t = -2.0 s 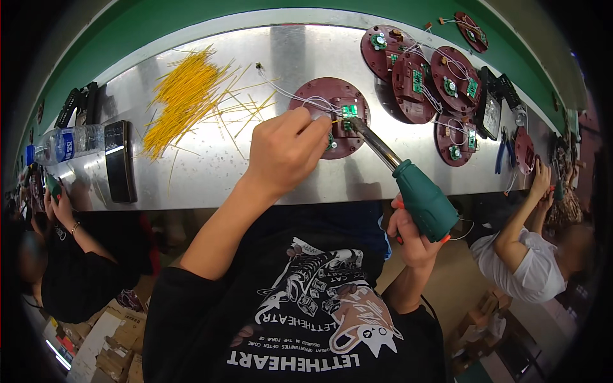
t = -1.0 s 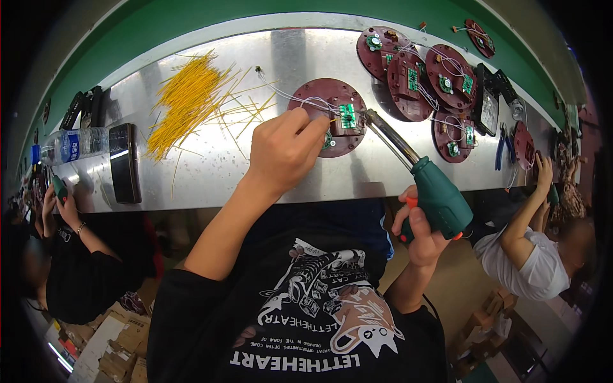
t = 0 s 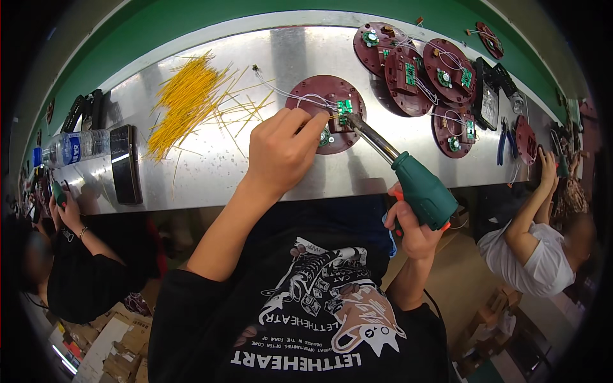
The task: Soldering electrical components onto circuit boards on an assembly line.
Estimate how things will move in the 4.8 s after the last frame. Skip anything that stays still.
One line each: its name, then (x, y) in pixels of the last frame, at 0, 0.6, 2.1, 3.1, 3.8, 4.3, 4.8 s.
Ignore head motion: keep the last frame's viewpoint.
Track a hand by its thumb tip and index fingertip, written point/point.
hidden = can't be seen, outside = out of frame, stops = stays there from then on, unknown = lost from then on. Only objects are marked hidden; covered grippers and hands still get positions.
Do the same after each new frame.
green soldering gun: (421, 188) (437, 189) (497, 215) (498, 202) (480, 197) (465, 176) (467, 172)
maroon disc with circuit board: hidden hidden outside (331, 82) stops
thin yellow wires: (333, 116) (327, 119) outside stops
left hand: (314, 129)/(325, 115) (311, 130)/(326, 115) outside (448, 240)/(447, 233) (312, 83)/(310, 79) (197, 100)/(191, 101) (192, 88)/(191, 88)
right hand: (399, 206)/(403, 177) (410, 205)/(413, 174) (461, 221)/(477, 196) (474, 266)/(477, 165) (450, 237)/(459, 163) (432, 178)/(443, 153) (435, 175)/(448, 148)

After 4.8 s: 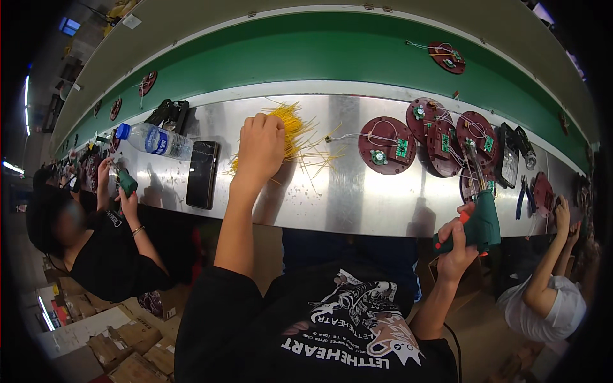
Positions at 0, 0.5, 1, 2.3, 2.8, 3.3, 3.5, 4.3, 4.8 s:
green soldering gun: (484, 220) (481, 221) (477, 220) (445, 219) (440, 214) (443, 211) (442, 212) (448, 208) (458, 214)
thin yellow wires: hidden (286, 120) (295, 123) (392, 150) stops
left hand: (280, 130)/(278, 128) (283, 120)/(285, 117) (293, 124)/(294, 122) (387, 155)/(388, 150) stops
right hand: (458, 223)/(470, 202) (456, 225)/(468, 204) (452, 225)/(463, 204) (424, 226)/(427, 212) (422, 223)/(424, 208) (425, 220)/(426, 203) (426, 220)/(426, 204) (430, 218)/(430, 203) (441, 221)/(440, 207)

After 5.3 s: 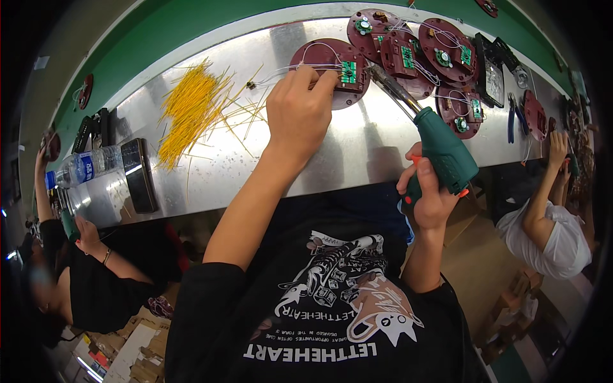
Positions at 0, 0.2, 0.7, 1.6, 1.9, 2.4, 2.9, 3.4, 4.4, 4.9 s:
green soldering gun: (444, 149) (444, 149) (443, 148) (438, 149) (437, 149) (430, 148) (422, 141) (427, 136) (461, 152) (482, 165)
maroon disc with circuit board: (329, 75) (329, 75) (329, 75) (329, 75) (329, 75) (329, 75) (329, 75) (329, 75) (329, 75) (312, 36)
thin yellow wires: (339, 76) (339, 75) (339, 76) (333, 71) (344, 69) (343, 74) (341, 75) (342, 76) (350, 77) (291, 52)
left hand: (328, 85)/(333, 80) (330, 85)/(334, 80) (332, 84)/(333, 80) (326, 78)/(327, 69) (335, 86)/(336, 80) (335, 84)/(333, 80) (335, 84)/(335, 80) (336, 86)/(337, 81) (337, 88)/(335, 77) (313, 40)/(308, 14)

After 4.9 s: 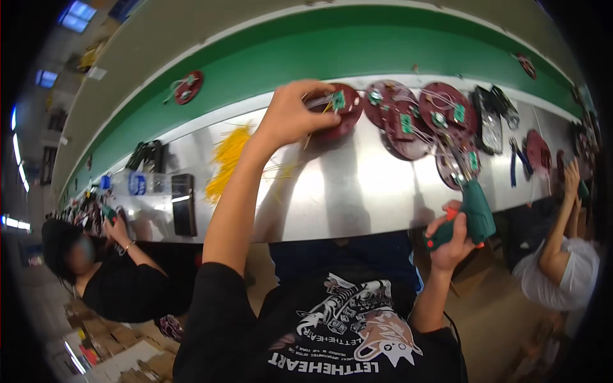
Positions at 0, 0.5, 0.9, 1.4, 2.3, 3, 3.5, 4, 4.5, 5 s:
green soldering gun: (477, 211) (483, 212) (484, 204) (486, 206) (472, 206) (472, 207) (475, 213) (460, 218) (442, 226) (448, 221)
maroon disc with circuit board: (332, 110) (367, 46) (367, 46) (367, 46) (367, 46) (367, 46) (367, 46) (367, 46) (367, 46) hidden
maroon disc with circuit board: (189, 87) (189, 87) (203, 76) (333, 122) (364, 164) stops
thin yellow wires: (314, 126) (366, 57) (366, 57) (366, 57) (366, 57) (366, 57) (366, 57) (366, 57) hidden hidden
thin yellow wires: hidden hidden hidden hidden hidden hidden (261, 143) (313, 153) (366, 167) (369, 166)
left hand: (334, 111)/(331, 88) (217, 70)/(210, 53) (205, 82)/(197, 72) (340, 126)/(336, 98) (258, 143)/(257, 140) (252, 145)/(252, 143) (264, 149)/(262, 145) (304, 159)/(306, 154) (359, 172)/(359, 167) (359, 169)/(360, 164)
right hand: (463, 214)/(457, 199) (473, 216)/(466, 203) (473, 209)/(465, 195) (473, 210)/(465, 195) (458, 211)/(451, 195) (459, 213)/(452, 197) (459, 216)/(456, 198) (445, 224)/(446, 201) (424, 240)/(425, 219) (430, 236)/(428, 211)

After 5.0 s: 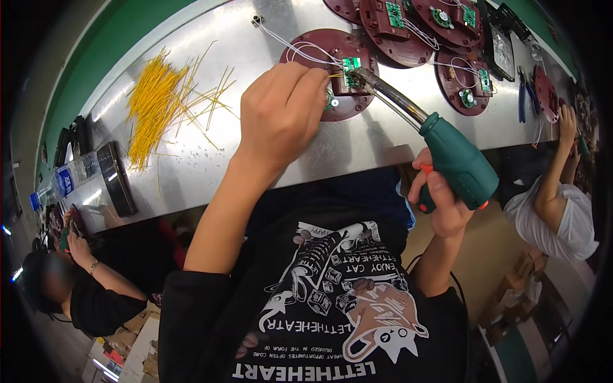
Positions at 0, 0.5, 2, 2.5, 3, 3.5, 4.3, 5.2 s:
green soldering gun: (457, 159) (470, 156) (460, 159) (463, 153) (486, 166) (482, 161) (491, 169) (516, 194)
maroon disc with circuit board: (329, 75) (329, 75) (329, 75) (329, 75) (329, 75) (329, 75) (338, 79) outside
thin yellow wires: (335, 76) (331, 78) (335, 78) (333, 80) (339, 78) (345, 76) (364, 86) hidden
right hand: (432, 178)/(428, 141) (445, 172)/(437, 140) (436, 178)/(433, 140) (440, 171)/(431, 143) (463, 182)/(456, 139) (459, 175)/(454, 137) (475, 179)/(470, 147) (508, 196)/(497, 170)

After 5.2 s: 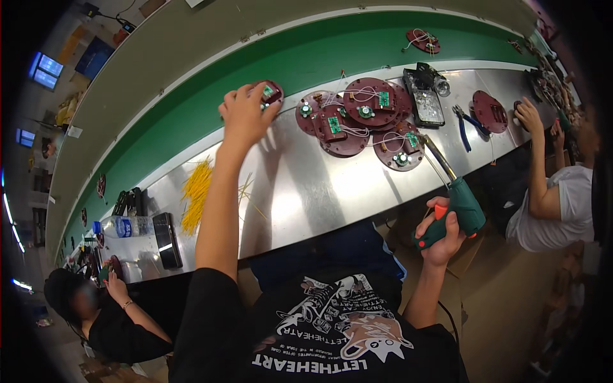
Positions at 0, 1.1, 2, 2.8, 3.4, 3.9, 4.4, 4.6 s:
green soldering gun: (465, 206) (464, 206) (459, 202) (432, 189) (421, 191) (432, 191) (386, 201) (372, 205)
maroon disc with circuit board: (261, 101) (334, 56) stops
maroon disc with circuit board: (341, 130) (318, 164) (302, 174) (293, 170) stops
thin yellow wires: hidden hidden hidden hidden (200, 167) (212, 159) (289, 170) (297, 170)
left hand: (282, 109)/(272, 88) (300, 155)/(308, 135) (304, 179)/(308, 163) (218, 184)/(215, 180) (198, 177)/(199, 175) (207, 166)/(208, 163) (283, 177)/(282, 173) (290, 174)/(290, 170)
right hand: (456, 211)/(443, 197) (454, 211)/(440, 201) (450, 206)/(434, 199) (420, 193)/(410, 190) (404, 201)/(397, 192) (419, 200)/(410, 189) (370, 216)/(367, 195) (358, 223)/(355, 204)

